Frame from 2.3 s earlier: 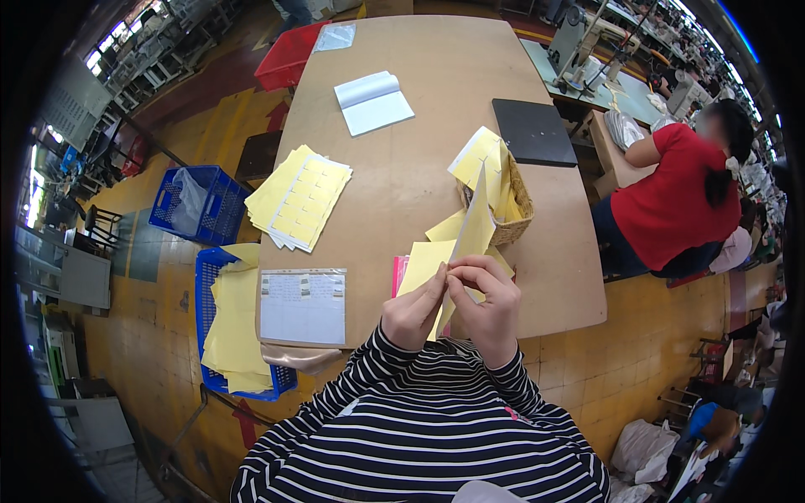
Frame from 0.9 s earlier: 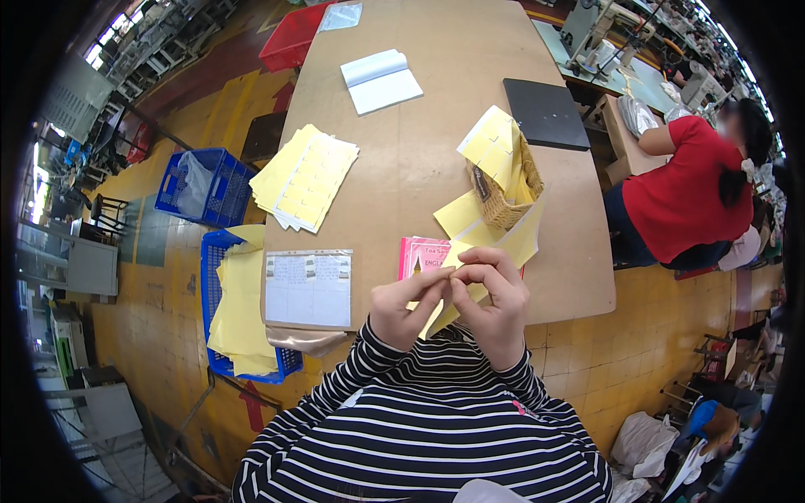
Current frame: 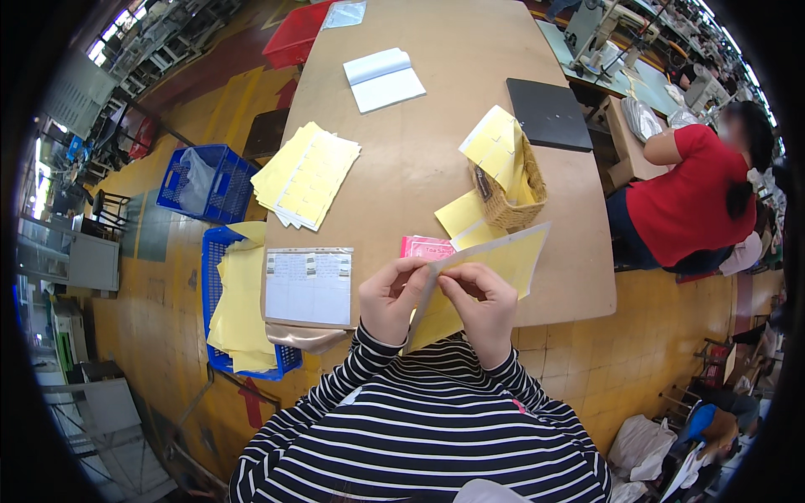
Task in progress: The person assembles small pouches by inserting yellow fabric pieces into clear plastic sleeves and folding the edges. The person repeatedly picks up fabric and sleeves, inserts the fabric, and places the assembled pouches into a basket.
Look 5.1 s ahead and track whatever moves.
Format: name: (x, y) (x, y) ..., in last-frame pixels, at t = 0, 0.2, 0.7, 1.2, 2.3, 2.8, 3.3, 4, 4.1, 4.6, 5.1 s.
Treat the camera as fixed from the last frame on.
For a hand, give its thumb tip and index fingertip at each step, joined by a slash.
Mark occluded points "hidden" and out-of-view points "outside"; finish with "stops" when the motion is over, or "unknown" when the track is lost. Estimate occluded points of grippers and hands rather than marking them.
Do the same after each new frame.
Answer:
yellow backing sheet: (475, 277) (478, 274) (490, 264) (486, 268) (463, 262) (444, 295) (430, 256) (438, 265) (442, 258) (409, 249) (372, 266)
white sticker waste strips: hidden hidden hidden hidden hidden hidden hidden (415, 299) (415, 300) (418, 314) (454, 298)
left hand: (424, 271)/(425, 262) (430, 279)/(426, 270) (428, 283)/(431, 272) (423, 286)/(437, 268) (427, 296)/(434, 275) (424, 284)/(426, 276) (430, 285)/(437, 268) (352, 240)/(360, 239) (343, 237)/(352, 236) (311, 230)/(324, 219) (256, 240)/(266, 226)
right hand: (444, 281)/(447, 273) (444, 284)/(444, 279) (437, 285)/(439, 280) (436, 286)/(434, 282) (447, 289)/(442, 289) (436, 292)/(447, 278) (443, 287)/(448, 280) (441, 312)/(446, 309) (441, 314)/(446, 314) (453, 331)/(459, 339) (536, 292)/(536, 290)

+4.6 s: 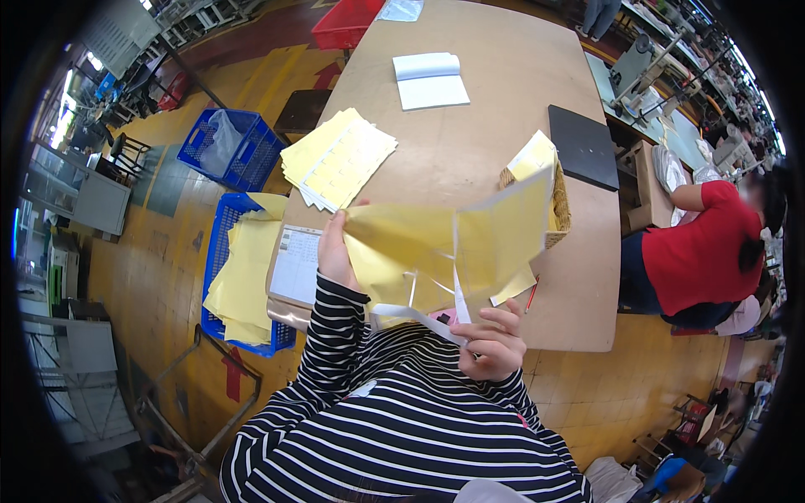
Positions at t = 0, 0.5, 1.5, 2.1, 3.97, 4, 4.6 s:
yellow backing sheet: (440, 251) (394, 261) (366, 178) (436, 232) (445, 277) (445, 281) (430, 226)
white sticker waste strips: (438, 317) (474, 307) (530, 268) (520, 204) (484, 242) stops
left hand: (343, 214)/(358, 206) (283, 213)/(296, 201) (257, 215)/(260, 209) (304, 236)/(305, 238) (419, 264)/(425, 250) (418, 264)/(424, 251) (325, 207)/(337, 216)
right hand: (468, 339)/(473, 347) (552, 315)/(552, 313) (604, 283)/(603, 274) (531, 185)/(547, 159) (437, 266)/(445, 260) (439, 266)/(446, 259) (528, 270)/(527, 267)

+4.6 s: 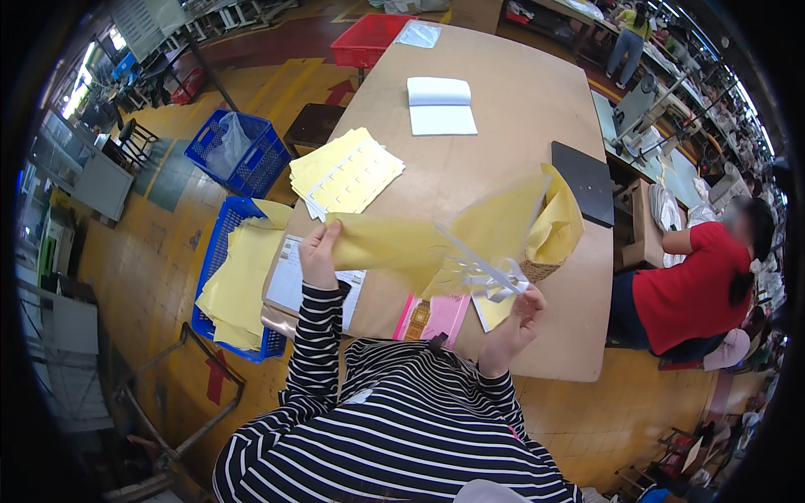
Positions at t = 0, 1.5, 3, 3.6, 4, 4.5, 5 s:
yellow backing sheet: (434, 249) (411, 279) (432, 273) (443, 252) (427, 256) (427, 294) (435, 270)
white sticker waste strips: (488, 270) (495, 269) (484, 267) (463, 271) (488, 262) (462, 297) (502, 294)
left hand: (336, 220)/(346, 230) (273, 250)/(282, 255) (403, 246)/(432, 248) (413, 249)/(440, 244) (396, 244)/(418, 239) (430, 282)/(442, 262) (381, 239)/(394, 238)
right hand: (523, 296)/(523, 293) (509, 251)/(550, 212) (454, 293)/(456, 286) (424, 302)/(424, 291) (504, 281)/(505, 273) (469, 312)/(468, 296) (551, 302)/(551, 299)

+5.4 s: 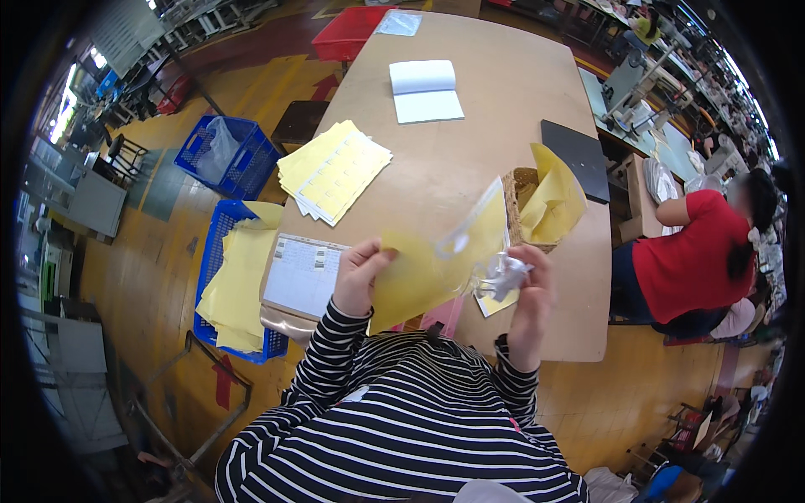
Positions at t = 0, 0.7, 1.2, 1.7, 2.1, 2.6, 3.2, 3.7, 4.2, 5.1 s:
yellow backing sheet: (430, 270) (414, 251) (387, 245) (391, 249) (417, 252) (378, 231) (348, 229) (227, 308) (226, 389) (219, 278)
white sticker waste strips: (501, 270) (505, 271) (541, 289) (562, 297) (577, 322) (594, 321) (543, 325) (543, 320) (543, 321) (542, 327)
left hand: (384, 251)/(396, 250) (339, 220)/(352, 220) (288, 219)/(299, 217) (280, 222)/(288, 219) (301, 220)/(311, 220) (288, 218)/(295, 213) (238, 240)/(248, 233) (181, 401)/(178, 393) (176, 398)/(176, 394) (269, 260)/(268, 262)
right hand: (523, 280)/(527, 254) (539, 274)/(544, 265) (601, 290)/(605, 281) (642, 317)/(644, 308) (651, 347)/(655, 341) (623, 342)/(625, 341) (525, 333)/(527, 327) (539, 326)/(542, 319) (547, 319)/(554, 314) (481, 347)/(485, 346)

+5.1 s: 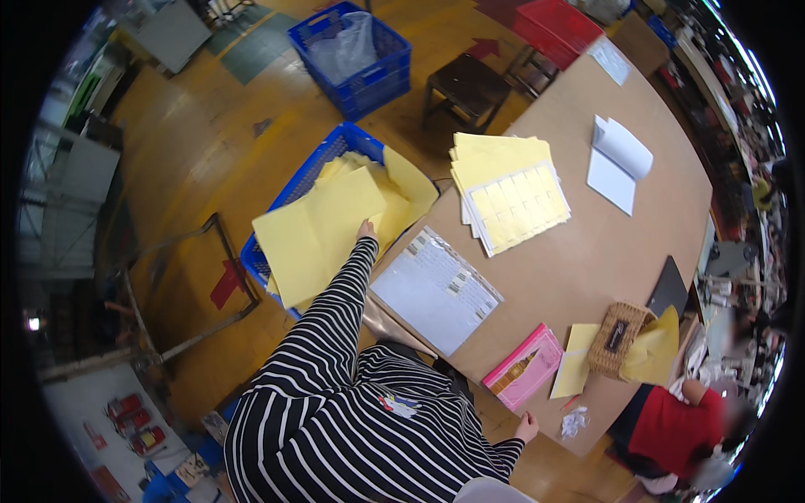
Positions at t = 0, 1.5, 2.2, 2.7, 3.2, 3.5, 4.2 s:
yellow backing sheet: (321, 235) (341, 243) stops
yellow backing sheet with white border: (511, 199) (527, 217) (573, 335) (571, 346) (566, 351) (566, 354) (567, 368)
left hand: (372, 220)/(367, 218) (516, 266)/(516, 261) (539, 352)/(545, 339) (532, 356)/(540, 347) (534, 366)/(546, 353) (539, 374)/(556, 358) (517, 388)/(537, 369)
right hand: (526, 413)/(528, 412) (540, 373)/(543, 365) (551, 354)/(553, 348) (550, 363)/(550, 356) (546, 369)/(548, 366) (544, 375)/(547, 370) (540, 390)/(538, 386)

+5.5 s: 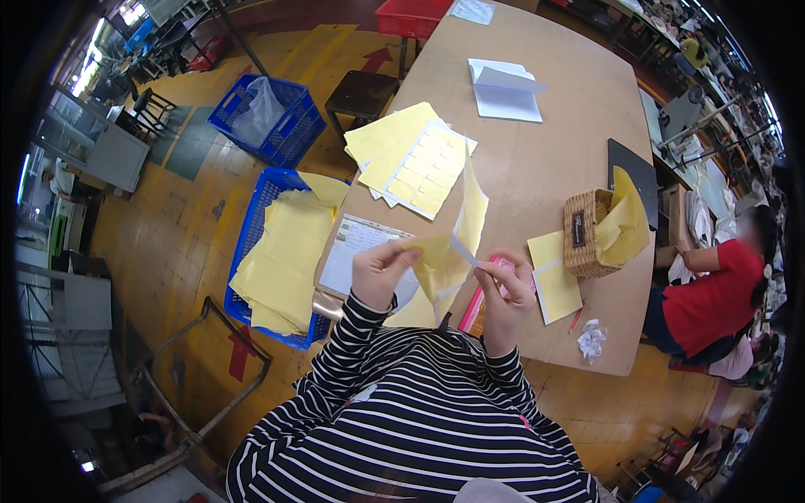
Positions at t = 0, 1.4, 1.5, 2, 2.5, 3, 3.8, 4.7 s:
yellow backing sheet with white border: (447, 251) (377, 221) (381, 228) (407, 204) (349, 197) (386, 257) (431, 292) (425, 307)
left hand: (414, 253)/(419, 242) (294, 210)/(303, 206) (293, 207)/(303, 204) (315, 204)/(325, 198) (280, 207)/(286, 200) (372, 255)/(376, 248) (428, 274)/(442, 239) (422, 270)/(431, 254)
right hand: (475, 273)/(480, 263) (581, 271)/(577, 265) (586, 272)/(582, 264) (587, 294)/(586, 297) (591, 271)/(582, 252) (481, 218)/(478, 198) (449, 261)/(438, 253) (461, 260)/(463, 253)

